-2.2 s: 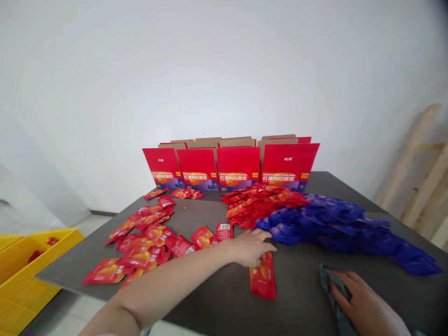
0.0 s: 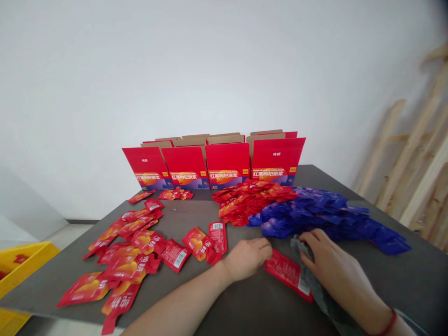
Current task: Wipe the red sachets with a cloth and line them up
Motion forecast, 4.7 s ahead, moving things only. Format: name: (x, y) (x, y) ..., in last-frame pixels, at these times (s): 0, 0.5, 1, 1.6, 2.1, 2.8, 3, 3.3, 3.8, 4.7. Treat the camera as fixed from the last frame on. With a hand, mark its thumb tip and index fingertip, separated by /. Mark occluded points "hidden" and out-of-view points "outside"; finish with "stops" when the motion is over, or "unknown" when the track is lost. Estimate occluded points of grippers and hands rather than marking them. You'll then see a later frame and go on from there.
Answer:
grey cloth: (318, 287) (317, 296) (304, 307) (314, 274) (319, 282) (323, 289) (324, 288) (296, 297) (320, 294) (298, 295)
red sachet: (288, 273) (289, 279) (281, 276) (251, 189) hidden hidden hidden hidden hidden hidden
red sachet: (218, 237) (218, 237) (218, 237) (218, 237) (218, 237) (265, 272) (273, 275) (270, 277) (283, 281) (278, 258)
left hand: (265, 260)/(268, 262) (264, 266)/(268, 268) (262, 267)/(267, 269) (250, 174)/(249, 174) (244, 183)/(241, 181) (271, 270)/(273, 269) (274, 262)/(269, 251) (259, 293)/(250, 269) (265, 280)/(258, 274) (267, 259)/(268, 266)
right hand: (304, 252)/(300, 248) (314, 277)/(306, 269) (300, 286)/(289, 275) (314, 270)/(310, 268) (314, 270)/(311, 266) (314, 269)/(313, 267) (317, 268)/(315, 266) (289, 270)/(285, 267) (310, 264)/(309, 263) (292, 269)/(286, 262)

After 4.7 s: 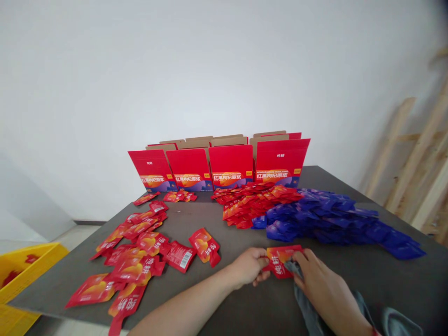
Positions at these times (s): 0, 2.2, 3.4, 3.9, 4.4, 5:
grey cloth: (305, 301) (322, 288) (327, 300) (307, 303) (316, 301) (313, 311)
red sachet: (204, 245) (204, 245) (286, 265) (274, 276) stops
right hand: (298, 273)/(292, 265) (317, 269)/(315, 265) (316, 269)/(312, 264) (296, 277)/(287, 269) (307, 271)/(302, 262) (305, 274)/(301, 269)

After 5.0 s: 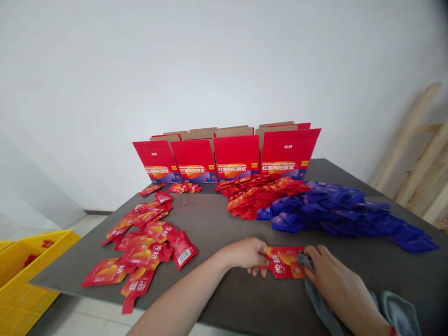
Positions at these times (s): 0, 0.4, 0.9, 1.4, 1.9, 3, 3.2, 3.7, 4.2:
grey cloth: (317, 299) (291, 295) (327, 288) (305, 293) (292, 289) (318, 287) (328, 280) (302, 285) (329, 285)
red sachet: (286, 262) (275, 261) (288, 260) (283, 256) (273, 254) (287, 255) (293, 257) (284, 251) (300, 255)
left hand: (270, 268)/(270, 271) (276, 265)/(274, 269) (273, 264)/(272, 266) (277, 259)/(270, 266) (268, 263)/(274, 264) (263, 259)/(274, 262) (264, 259)/(277, 262) (272, 254)/(269, 254) (277, 259)/(273, 257)
right hand: (309, 263)/(306, 259) (284, 259)/(279, 253) (314, 253)/(313, 253) (298, 269)/(292, 261) (287, 259)/(282, 253) (312, 257)/(310, 254) (319, 251)/(319, 249) (293, 253)/(287, 246) (319, 252)/(316, 250)

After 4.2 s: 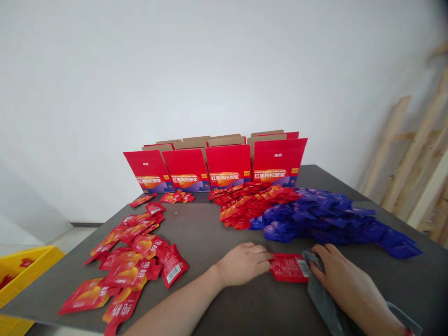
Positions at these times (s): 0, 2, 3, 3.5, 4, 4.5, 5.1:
grey cloth: (322, 297) (319, 283) (300, 300) (293, 317) (330, 302) (327, 301) (298, 309)
red sachet: (289, 268) (199, 225) stops
red sachet: (173, 266) (191, 258) (269, 260) (276, 282) (291, 276) (286, 263) (269, 280)
left hand: (269, 271)/(266, 269) (194, 264)/(195, 258) (262, 282)/(255, 266) (279, 292)/(280, 297) (275, 286)/(276, 289) (267, 269)/(267, 273) (262, 276)/(262, 277)
right hand: (311, 261)/(309, 259) (314, 261)/(313, 257) (286, 266)/(282, 261) (288, 281)/(284, 276) (324, 262)/(322, 259) (324, 271)/(322, 271) (283, 269)/(275, 268)

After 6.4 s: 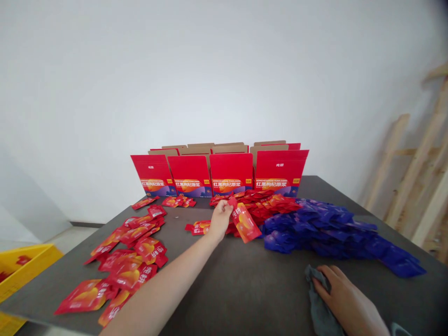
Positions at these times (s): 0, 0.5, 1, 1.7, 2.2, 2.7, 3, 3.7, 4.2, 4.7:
grey cloth: (320, 303) (320, 303) (322, 311) (321, 303) (320, 314) (313, 310) (307, 310) (322, 308) (325, 318) (297, 327)
red sachet: (244, 222) (253, 199) hidden hidden hidden hidden hidden hidden hidden hidden
red sachet: (131, 275) (131, 275) (169, 277) (233, 280) (268, 283) (283, 289) (276, 282) (288, 277) (286, 290) (277, 297)
left hand: (233, 207)/(232, 210) (253, 188)/(250, 186) (172, 240)/(160, 239) (244, 290)/(237, 242) (268, 303)/(263, 287) (277, 306)/(269, 297) (267, 279)/(266, 286) (267, 272)/(272, 269) (263, 281)/(264, 279) (270, 291)/(267, 288)
right hand: (316, 278)/(314, 275) (317, 277)/(314, 275) (315, 276)/(313, 273) (316, 277)/(314, 271) (311, 274)/(307, 268) (307, 272)/(305, 272) (297, 274)/(295, 271) (312, 267)/(309, 261) (320, 289)/(309, 285) (289, 289)/(279, 283)

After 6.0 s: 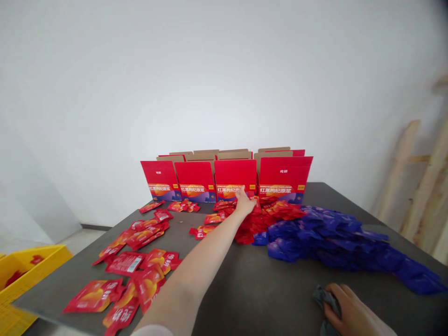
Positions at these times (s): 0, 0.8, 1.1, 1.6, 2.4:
grey cloth: (326, 306) outside outside outside outside
red sachet: (149, 285) (149, 285) (206, 311) (255, 266) (291, 310)
left hand: (254, 201)/(249, 191) (176, 257)/(173, 246) (213, 311)/(211, 270) (248, 293)/(237, 271) (289, 335)/(284, 315)
right hand: (327, 301)/(322, 301) (326, 302)/(324, 299) (329, 302)/(326, 299) (327, 301)/(325, 298) (322, 299)/(317, 290)

